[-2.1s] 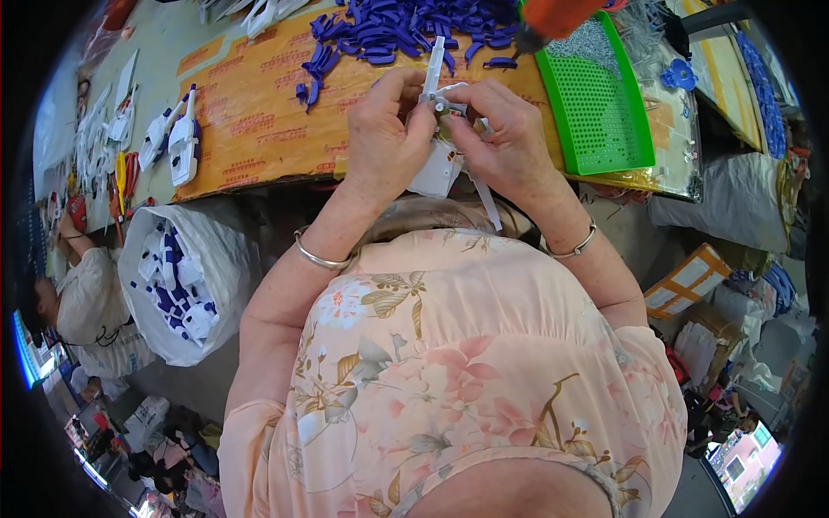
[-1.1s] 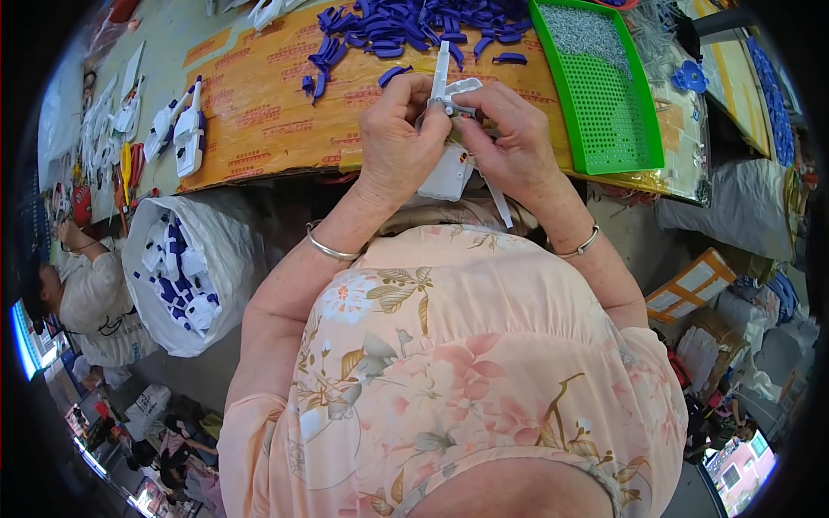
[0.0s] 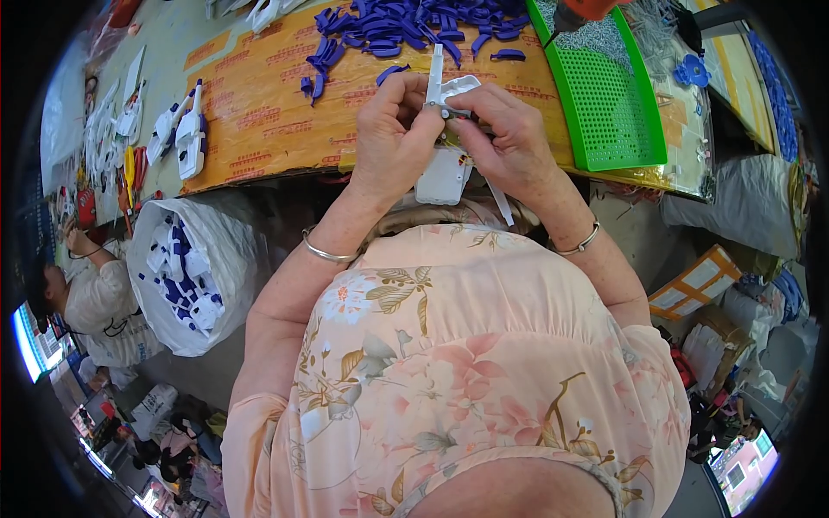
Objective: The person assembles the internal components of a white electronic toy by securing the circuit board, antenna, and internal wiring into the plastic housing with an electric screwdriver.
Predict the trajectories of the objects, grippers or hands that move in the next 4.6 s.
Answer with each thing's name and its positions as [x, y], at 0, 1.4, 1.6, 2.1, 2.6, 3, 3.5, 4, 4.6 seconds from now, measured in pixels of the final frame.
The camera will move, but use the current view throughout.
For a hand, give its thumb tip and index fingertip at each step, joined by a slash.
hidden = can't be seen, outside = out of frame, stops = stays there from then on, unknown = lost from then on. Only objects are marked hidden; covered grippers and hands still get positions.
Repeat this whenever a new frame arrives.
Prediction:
white toy housing with circuit board: [443, 152] [441, 151] [441, 152] [439, 151] [437, 148] [403, 136] [382, 131] [405, 138] [430, 157]
white toy cover with speaker: [479, 133] [476, 131] [475, 132] [472, 131] [472, 129] [460, 122] [451, 123] [458, 123] [474, 138]
thin metal antenna spring: hidden hidden hidden hidden hidden hidden [497, 95] [502, 68] [433, 84]
left hand: [435, 108]/[437, 91] [414, 111]/[430, 102] [414, 110]/[430, 101] [413, 107]/[427, 99] [411, 102]/[427, 94] [401, 113]/[413, 93] [375, 112]/[389, 89] [382, 98]/[411, 84] [408, 93]/[435, 96]
right hand: [459, 124]/[455, 109] [456, 118]/[452, 104] [456, 119]/[451, 105] [455, 118]/[449, 105] [452, 115]/[446, 102] [512, 73]/[511, 51] [511, 93]/[515, 90] [509, 67]/[496, 54] [436, 77]/[426, 69]

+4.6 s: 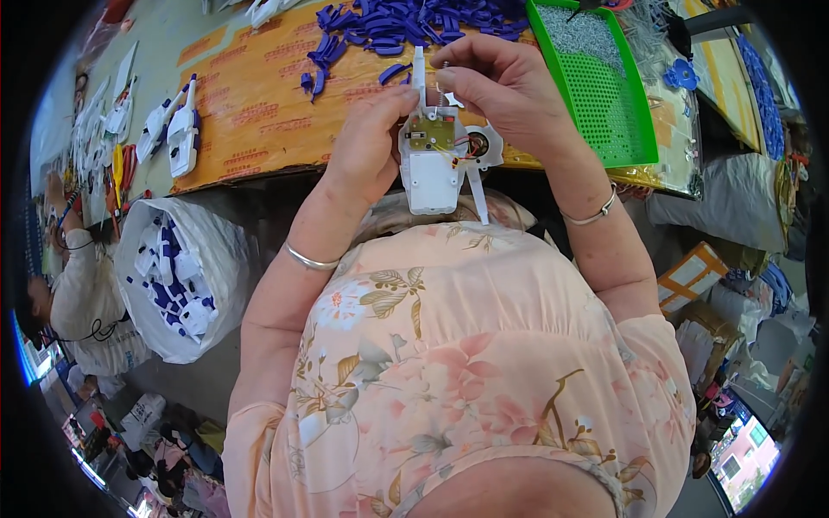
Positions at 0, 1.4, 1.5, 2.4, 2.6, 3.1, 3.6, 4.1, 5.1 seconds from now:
white toy housing with circuit board: [431, 155] [440, 167] [440, 166] [441, 170] stops
white toy cover with speaker: [475, 137] [479, 154] [479, 154] [480, 156] [480, 157] [479, 136] [481, 146] stops
thin metal antenna spring: [439, 83] [430, 99] [430, 99] [428, 103] [429, 104] [425, 97] [427, 101] [427, 97] [423, 103]
left hand: [411, 92]/[438, 95] [419, 101]/[444, 109] [420, 101]/[444, 110] [419, 100]/[442, 111] [421, 102]/[441, 116] [420, 108]/[447, 121] [420, 106]/[444, 120] stops
right hand: [443, 75]/[432, 68] [429, 81]/[423, 77] [429, 81]/[423, 77] [425, 82]/[417, 75] [423, 83]/[416, 76] [474, 59]/[472, 35] [429, 85]/[419, 74] [435, 84]/[426, 79] [422, 84]/[416, 83]

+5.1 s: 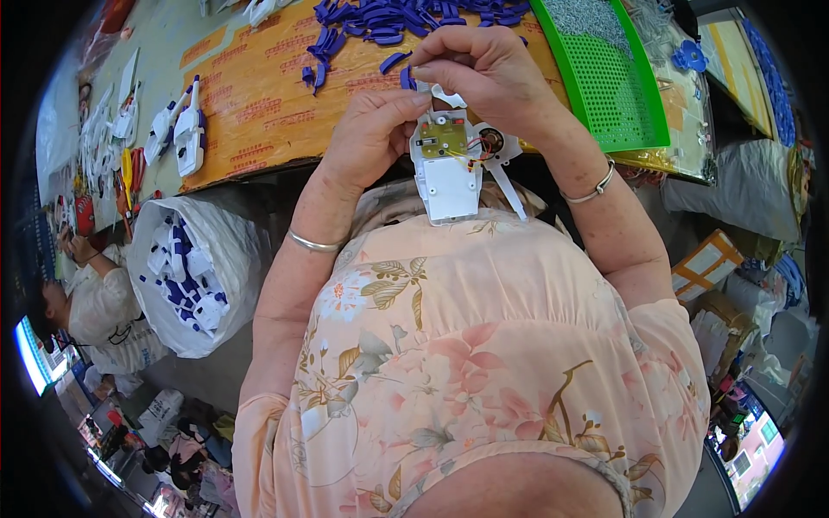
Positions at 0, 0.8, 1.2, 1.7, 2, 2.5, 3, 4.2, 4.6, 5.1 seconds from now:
white toy cover with speaker: [486, 131] [487, 134] [487, 133] [488, 133] [487, 133] [487, 135] [486, 137] [481, 125] [480, 120] [451, 88]
right hand: [422, 72]/[416, 71] [423, 71]/[416, 70] [424, 68]/[416, 67] [424, 69]/[416, 68] [424, 67]/[416, 67] [420, 72]/[415, 68] [422, 68]/[415, 67] [450, 53]/[447, 39] [727, 53]/[727, 42] [460, 137]/[440, 119]

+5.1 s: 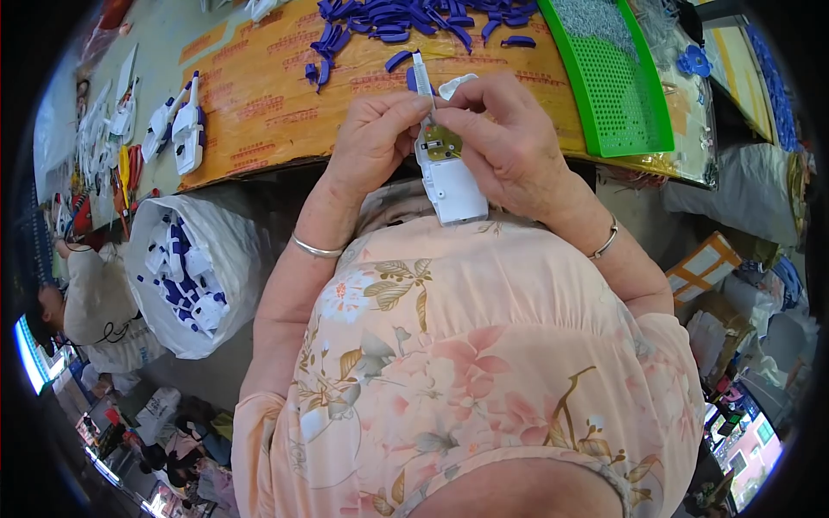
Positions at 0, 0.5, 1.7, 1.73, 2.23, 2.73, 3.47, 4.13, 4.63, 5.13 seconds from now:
white toy cover with speaker: [459, 88] [462, 89] [494, 139] [494, 139] [495, 141] [495, 146] [494, 146] [493, 148] [495, 151] [488, 125]

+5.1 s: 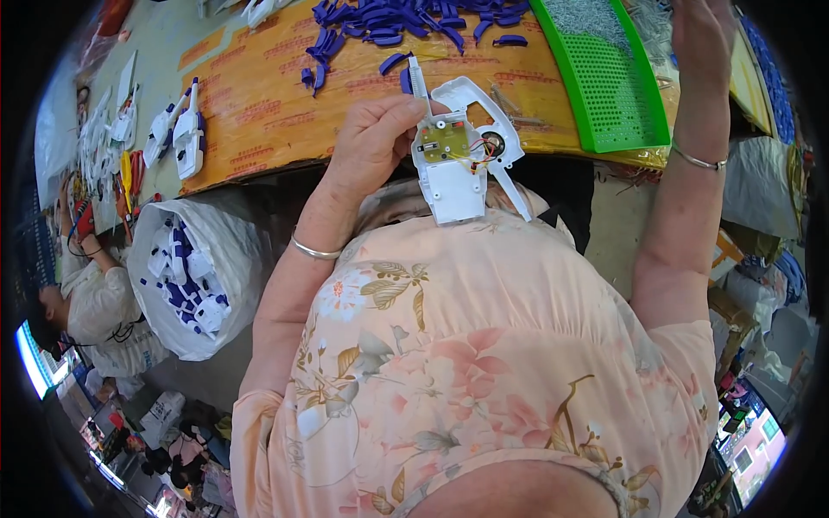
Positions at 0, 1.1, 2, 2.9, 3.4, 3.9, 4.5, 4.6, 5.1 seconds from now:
white toy cover with speaker: [482, 126] [475, 123] [474, 123] [485, 119] [491, 129] [491, 129] [495, 139] [488, 129] [483, 118]
orange electric screwdriver: hidden [694, 54] [684, 62] [689, 59] [544, 8] [533, 5] [576, 16] [518, 7] hidden
left hand: [419, 101]/[446, 112] [409, 102]/[434, 114] [406, 103]/[431, 112] [424, 99]/[445, 111] [427, 95]/[450, 106] [426, 93]/[450, 103] [437, 94]/[445, 123] [426, 93]/[441, 117] [447, 143]/[458, 107]

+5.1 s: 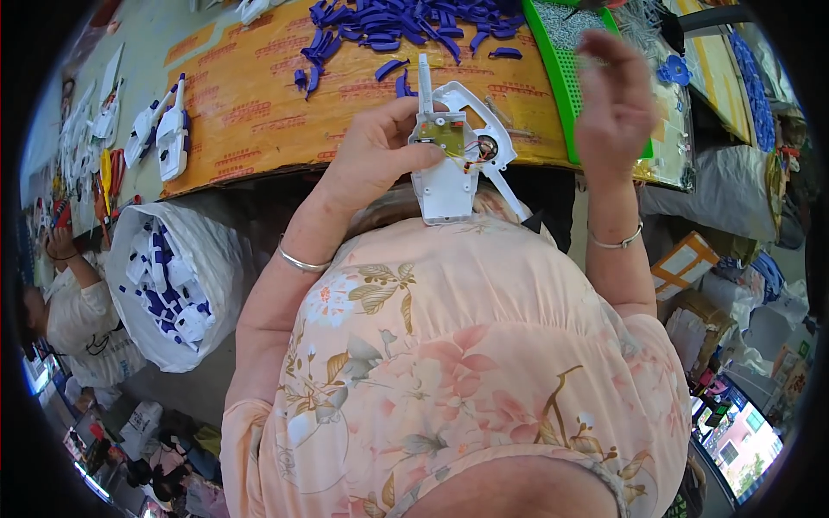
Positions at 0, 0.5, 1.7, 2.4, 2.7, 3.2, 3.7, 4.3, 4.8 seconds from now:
white toy housing with circuit board: [444, 163] [383, 131] [379, 103] [384, 100] [385, 100] [389, 115] [359, 133] [366, 136] [375, 133]
white toy cover with speaker: [477, 128] [441, 126] [467, 96] [471, 90] [448, 93] [436, 112] [408, 112] [433, 128] [440, 124]
thin metal antenna spring: [426, 85] [364, 59] [343, 38] [352, 33] [355, 33] hidden hidden hidden hidden
left hand: [441, 152]/[452, 116] [383, 117]/[396, 91] [387, 117]/[374, 69] [395, 113]/[370, 65] [398, 114]/[376, 67] [392, 91]/[389, 72] [365, 103]/[364, 88] [374, 114]/[373, 93] [385, 112]/[383, 90]
right hand: [587, 65]/[587, 39] [484, 147]/[466, 135] [482, 78]/[433, 65] [462, 95]/[448, 45] [431, 126]/[426, 56] [440, 152]/[413, 75] [410, 146]/[411, 98] [496, 34]/[492, 27] [442, 7]/outside

